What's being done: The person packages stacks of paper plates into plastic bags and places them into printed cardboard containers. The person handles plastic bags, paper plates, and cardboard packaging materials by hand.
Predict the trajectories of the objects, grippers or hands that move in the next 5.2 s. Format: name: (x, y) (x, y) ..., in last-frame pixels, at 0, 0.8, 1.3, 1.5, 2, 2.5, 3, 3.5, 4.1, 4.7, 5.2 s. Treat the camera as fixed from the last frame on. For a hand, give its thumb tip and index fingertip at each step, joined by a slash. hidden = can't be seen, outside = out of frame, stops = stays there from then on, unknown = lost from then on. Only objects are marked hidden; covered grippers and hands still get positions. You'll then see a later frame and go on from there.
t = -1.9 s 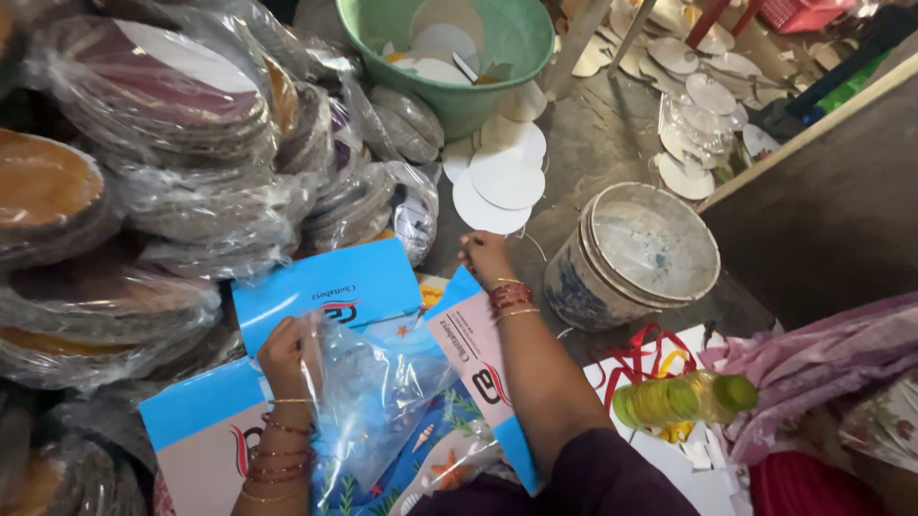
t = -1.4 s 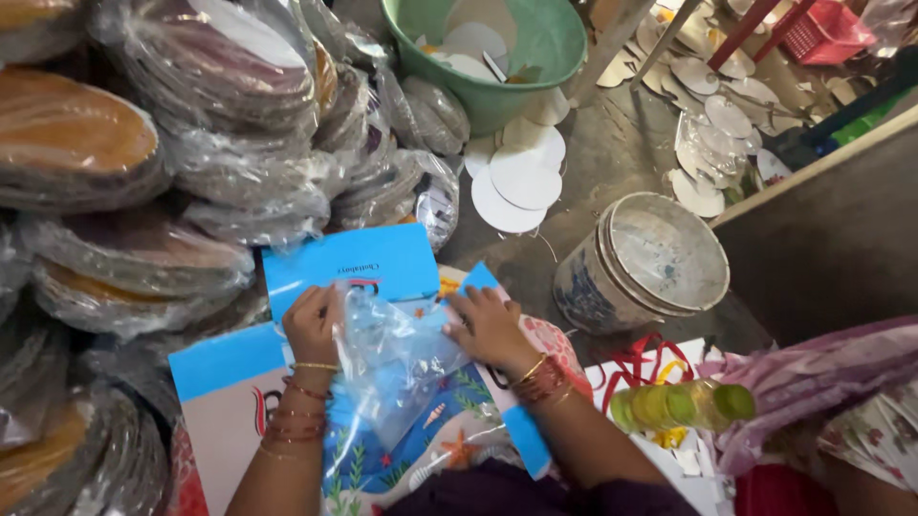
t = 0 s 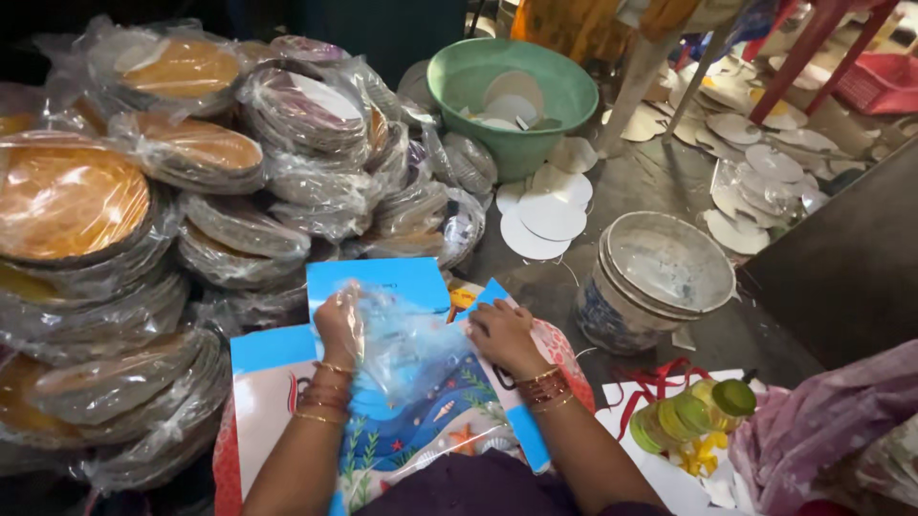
clear plastic bag: (402, 344) (358, 327) (361, 333) (361, 301) (371, 237) (379, 246) (394, 230) (406, 229) (402, 238) (412, 258) (413, 263)
left hand: (350, 287)/(357, 300) (309, 269)/(324, 283) (328, 276)/(328, 277) (336, 271)/(326, 262) (340, 263)/(327, 245) (365, 294)/(371, 275) (358, 289)/(363, 266) (372, 294)/(375, 275) (367, 297)/(366, 265) (368, 297)/(355, 262) (370, 299)/(352, 265)
right hand: (471, 335)/(473, 324) (464, 302)/(458, 288) (343, 289)/(349, 245) (382, 259)/(381, 248) (431, 226)/(428, 218) (376, 277)/(372, 242) (386, 270)/(395, 225) (391, 295)/(384, 256) (411, 268)/(414, 264) (480, 265)/(476, 267) (486, 268)/(482, 269)

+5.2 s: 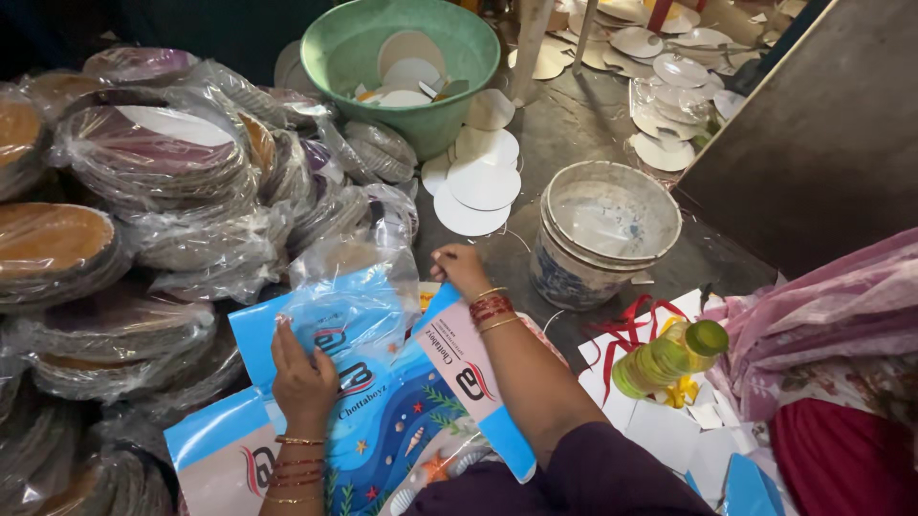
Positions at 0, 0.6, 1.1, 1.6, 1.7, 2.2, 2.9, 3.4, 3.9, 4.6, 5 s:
clear plastic bag: (351, 290) (347, 289) (346, 287) (345, 290) (345, 291) (337, 288) (320, 280) (330, 290) (329, 300) (327, 310) (338, 314)
left hand: (317, 347)/(279, 318) (315, 349)/(272, 319) (312, 352)/(274, 319) (312, 353)/(274, 318) (311, 353)/(273, 318) (309, 352)/(260, 321) (299, 341)/(252, 314) (290, 342)/(270, 308) (288, 354)/(270, 320) stops
right hand: (435, 254)/(432, 256) (437, 254)/(434, 256) (436, 256)/(432, 258) (434, 257)/(432, 260) (434, 258)/(432, 260) (433, 257)/(431, 260) (487, 102)/(469, 83) outside/(523, 11) unknown

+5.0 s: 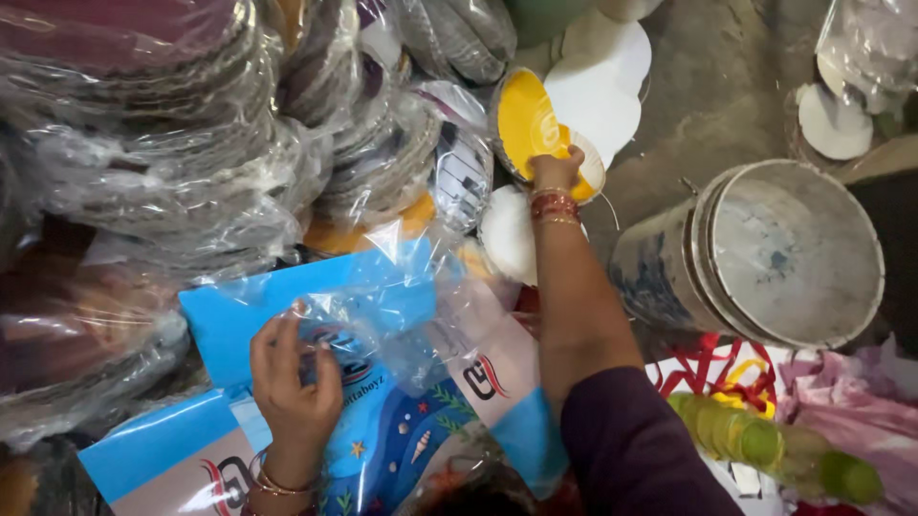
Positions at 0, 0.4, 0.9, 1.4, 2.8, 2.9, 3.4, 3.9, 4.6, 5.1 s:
clear plastic bag: (387, 308) (376, 302) (377, 309) (384, 315) (295, 349) (282, 331) (301, 354) (336, 453) (385, 331) (414, 335)
stack of yellow paper plates: (538, 132) (559, 152) (569, 151) (518, 226) (393, 436) (394, 386) (425, 416) (429, 515) (427, 330) (427, 351)
left hand: (318, 349)/(297, 306) (315, 348)/(294, 306) (310, 350)/(288, 306) (315, 353)/(295, 307) (290, 416)/(235, 340) (301, 422)/(275, 332) (316, 417)/(285, 349) outside/(458, 485) (338, 477)/(336, 472) (331, 411)/(332, 350)
right hand: (530, 160)/(563, 142) (603, 155)/(604, 142) (592, 171)/(596, 161) (545, 213)/(544, 205) (431, 389)/(415, 328) (440, 362)/(434, 302) (457, 389)/(420, 326) (442, 445)/(412, 337) (485, 324)/(487, 284) (499, 310)/(488, 274)

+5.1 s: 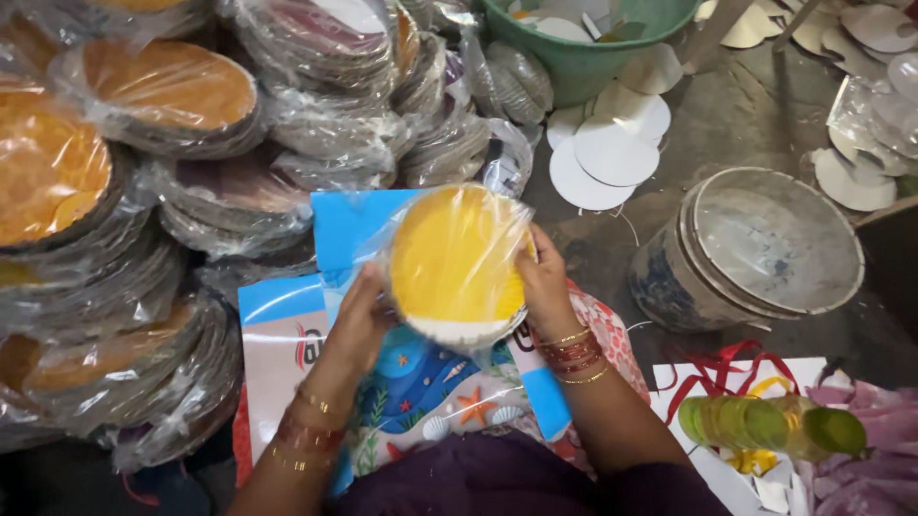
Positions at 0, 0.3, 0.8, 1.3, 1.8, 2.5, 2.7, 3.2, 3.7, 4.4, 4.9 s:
clear plastic bag: (452, 251) (440, 247) (434, 259) (429, 285) (454, 274) (462, 398) (483, 383) (441, 317) (472, 350) (441, 299) (438, 284)
stack of yellow paper plates: (459, 265) (457, 276) (435, 271) (432, 285) (454, 274) (471, 412) (491, 390) (441, 313) (472, 350) (442, 305) (438, 290)
left hand: (388, 278)/(393, 252) (386, 280)/(402, 236) (454, 296)/(436, 269) (398, 267)/(409, 263) (382, 292)/(379, 286) (456, 339)/(504, 345) (480, 346)/(512, 372) (465, 351)/(495, 345) (477, 324)/(486, 334) (437, 272)/(439, 266) (433, 276)/(432, 272)
right hand: (516, 246)/(511, 224) (496, 261)/(482, 238) (497, 253)/(489, 244) (485, 267)/(469, 254) (544, 252)/(540, 241) (509, 425)/(485, 409) (506, 423)/(498, 414) (513, 419)/(498, 383) (505, 298)/(495, 300) (449, 239)/(447, 247) (449, 252)/(441, 246)

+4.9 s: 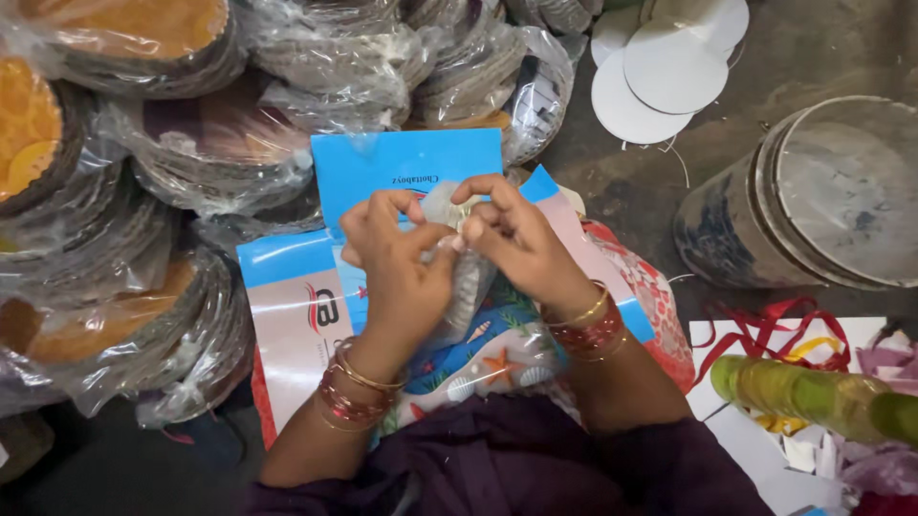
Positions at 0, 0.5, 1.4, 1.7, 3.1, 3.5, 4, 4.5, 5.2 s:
clear plastic bag: (459, 258) (454, 256) (479, 292) (465, 279) (504, 322) (484, 311) (466, 315) (448, 291) (528, 147)
stack of yellow paper plates: (459, 265) (457, 264) (479, 295) (467, 282) (504, 326) (484, 314) (466, 318) (448, 296) (525, 148)
left hand: (454, 247)/(453, 243) (436, 245)/(447, 247) (456, 266)/(454, 260) (424, 236)/(418, 231) (485, 298)/(478, 291) (485, 304)/(483, 310) (440, 286)/(445, 289) (429, 267)/(425, 257) (410, 229)/(408, 225)
right hand: (474, 221)/(465, 213) (479, 267)/(464, 247) (476, 280)/(479, 269) (515, 246)/(514, 239) (495, 264)/(489, 262) (485, 275)/(479, 277) (491, 304)/(474, 294) (473, 282)/(468, 271) (595, 64)/(588, 10)

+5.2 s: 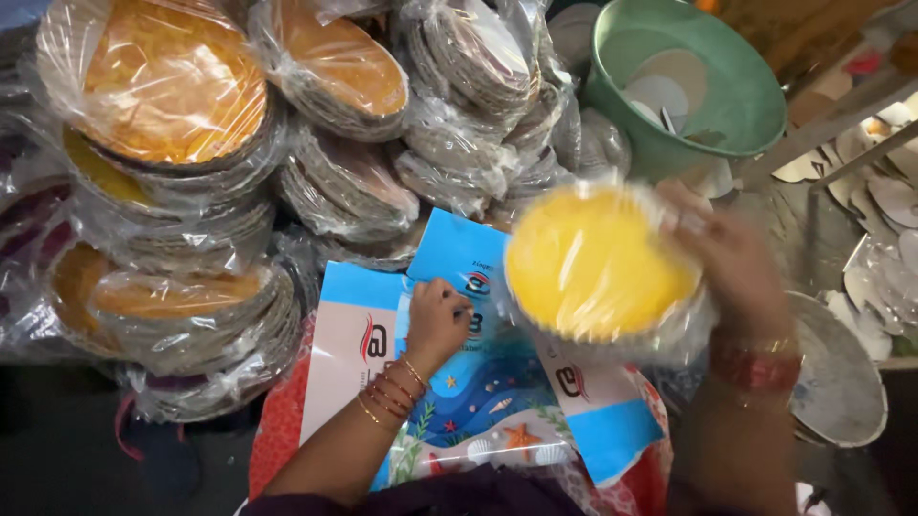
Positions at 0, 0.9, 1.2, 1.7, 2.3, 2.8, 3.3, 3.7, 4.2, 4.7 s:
clear plastic bag: hidden hidden hidden hidden (662, 241) (552, 273) (530, 282) (537, 282) (538, 293) (528, 315)
left hand: (470, 311)/(469, 307) (464, 336)/(461, 331) (440, 336)/(439, 329) (457, 332)/(455, 325) (522, 337)/(513, 293) (498, 279)/(505, 265) (509, 283)/(505, 278) (490, 271)/(491, 274) (491, 292)/(486, 289) (467, 307)/(482, 301)
right hand: (671, 226)/(667, 192) (790, 334)/(797, 326) (734, 395)/(754, 374) (733, 385)/(733, 384) (782, 272)/(776, 267) (595, 267)/(579, 284) (572, 271)/(575, 255) (597, 270)/(594, 265) (613, 258)/(623, 237) (560, 321)/(548, 308)

